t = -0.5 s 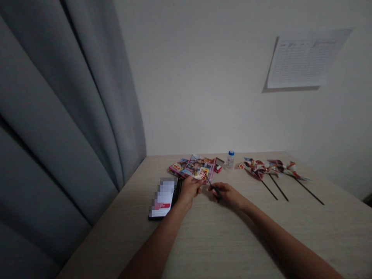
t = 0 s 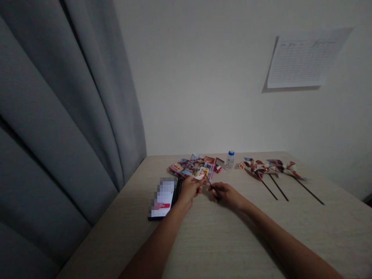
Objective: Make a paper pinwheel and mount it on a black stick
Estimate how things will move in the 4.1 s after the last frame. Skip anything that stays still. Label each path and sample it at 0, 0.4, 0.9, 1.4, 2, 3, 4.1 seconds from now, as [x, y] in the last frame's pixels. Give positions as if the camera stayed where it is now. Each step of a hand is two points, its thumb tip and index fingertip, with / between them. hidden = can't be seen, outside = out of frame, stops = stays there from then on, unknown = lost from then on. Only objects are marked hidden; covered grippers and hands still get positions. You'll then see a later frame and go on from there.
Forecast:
black-handled scissors: [212, 188] [212, 188] [212, 189] [212, 188] [212, 188] [217, 187] [234, 181]
colorful printed paper square: [202, 168] [202, 169] [204, 169] [204, 170] [205, 170] [204, 173] [203, 183]
left hand: [206, 180]/[202, 180] [206, 180]/[202, 180] [207, 181]/[203, 182] [207, 181]/[203, 181] [207, 181]/[203, 181] [199, 176]/[196, 182] [198, 187]/[200, 187]
right hand: [211, 192]/[209, 193] [210, 191]/[208, 193] [210, 190]/[209, 193] [210, 190]/[209, 193] [210, 189]/[208, 191] [218, 192]/[216, 196] [239, 186]/[234, 183]

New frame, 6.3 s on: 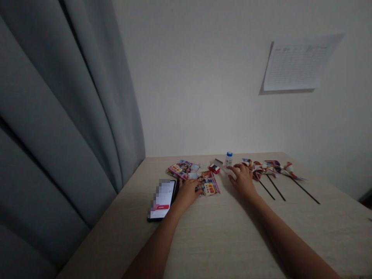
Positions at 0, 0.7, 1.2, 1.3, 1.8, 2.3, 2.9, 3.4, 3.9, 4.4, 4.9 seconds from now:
colorful printed paper square: [206, 184] [213, 192] [214, 194] [214, 194] stops
clear glue bottle with blue cap: [228, 160] [228, 160] [228, 161] [229, 160] [230, 160] [225, 169] [219, 174] [218, 174] [219, 173] [222, 172] [224, 169]
left hand: [201, 191]/[202, 185] [204, 198]/[209, 192] [202, 195]/[210, 191] [204, 196]/[209, 191] [207, 199]/[209, 190] stops
right hand: [230, 175]/[228, 167] [229, 175]/[225, 165] [231, 176]/[225, 164] [231, 175]/[225, 164] [237, 174]/[227, 162] [225, 174]/[224, 165] [216, 178]/[216, 177] [215, 178]/[216, 177] [216, 178]/[217, 178] [219, 175]/[219, 174] [222, 175]/[220, 166]

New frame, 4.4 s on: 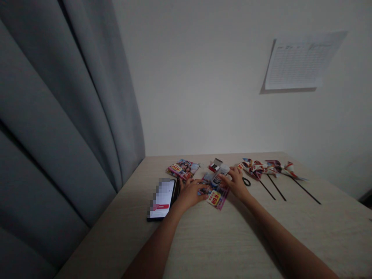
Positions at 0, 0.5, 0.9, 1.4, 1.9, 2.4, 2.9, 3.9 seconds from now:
clear glue bottle with blue cap: [222, 171] [225, 168] [224, 168] [229, 164] [233, 165] [231, 166] [229, 161] [229, 161]
right hand: [219, 174]/[219, 174] [222, 174]/[220, 165] [223, 177]/[223, 162] [229, 169]/[227, 162] [229, 172]/[229, 166] [233, 175]/[227, 170] [231, 173]/[225, 165] [222, 200]/[217, 194]

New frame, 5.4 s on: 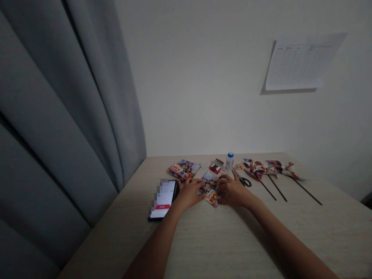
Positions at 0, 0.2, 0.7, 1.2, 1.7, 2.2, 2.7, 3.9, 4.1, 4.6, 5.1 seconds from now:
left hand: [207, 196]/[206, 185] [206, 196]/[206, 185] [206, 195]/[208, 183] [207, 196]/[208, 180] [207, 196]/[212, 187] [207, 196]/[213, 188] [208, 197]/[212, 188] [208, 196]/[212, 184] [208, 196]/[212, 187] [208, 196]/[211, 184] [208, 196]/[211, 187]
right hand: [220, 201]/[218, 198] [222, 197]/[217, 195] [219, 192]/[218, 193] [219, 188]/[218, 189] stops

